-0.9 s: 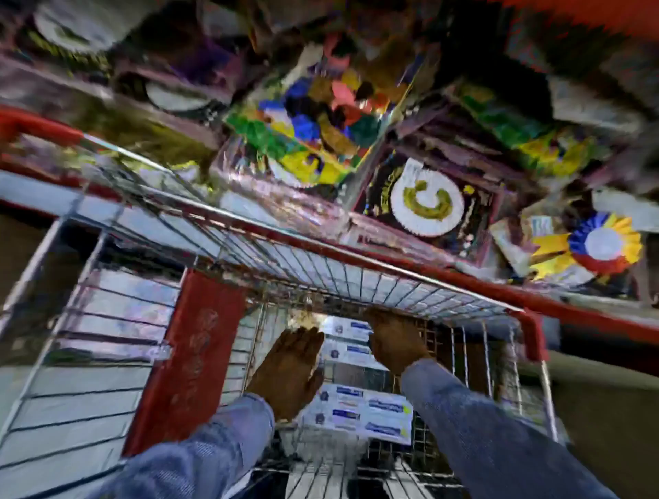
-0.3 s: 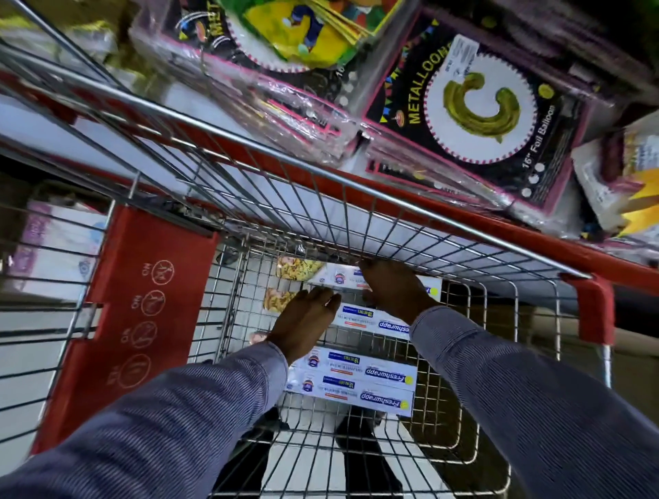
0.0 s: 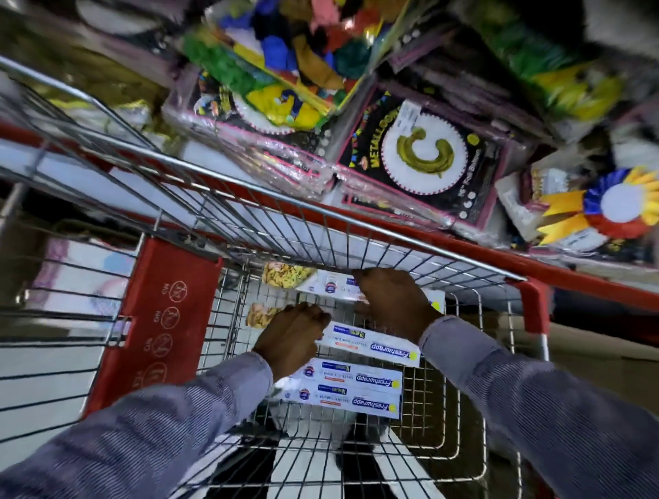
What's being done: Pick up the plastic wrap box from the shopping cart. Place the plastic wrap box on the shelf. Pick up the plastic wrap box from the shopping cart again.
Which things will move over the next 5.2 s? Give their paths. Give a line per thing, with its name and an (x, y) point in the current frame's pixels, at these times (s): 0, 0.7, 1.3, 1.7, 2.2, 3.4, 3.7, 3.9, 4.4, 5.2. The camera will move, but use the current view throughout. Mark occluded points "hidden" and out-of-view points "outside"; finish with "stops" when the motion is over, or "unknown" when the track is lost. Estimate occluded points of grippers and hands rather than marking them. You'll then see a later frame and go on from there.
white Freshwrapp plastic wrap box: (325, 371) (325, 371) (325, 371) (325, 371) (325, 371) (325, 371) (325, 371) (325, 371) (325, 371) (336, 320)

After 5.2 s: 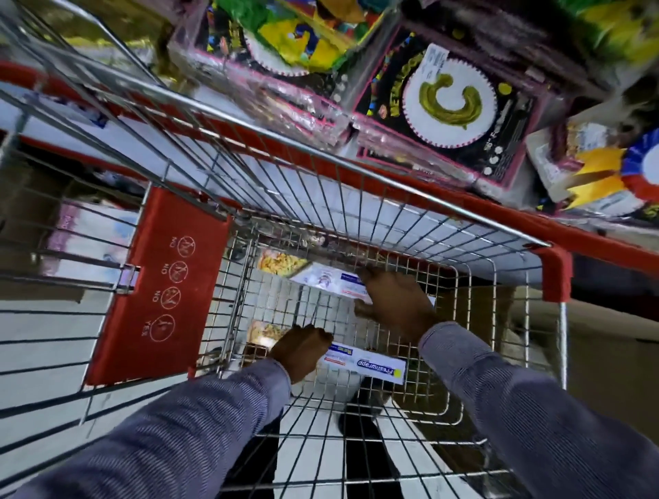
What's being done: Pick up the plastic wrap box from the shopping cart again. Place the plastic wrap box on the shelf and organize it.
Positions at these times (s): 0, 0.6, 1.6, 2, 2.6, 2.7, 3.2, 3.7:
white Freshwrapp plastic wrap box: (327, 352) outside hidden hidden hidden hidden hidden hidden

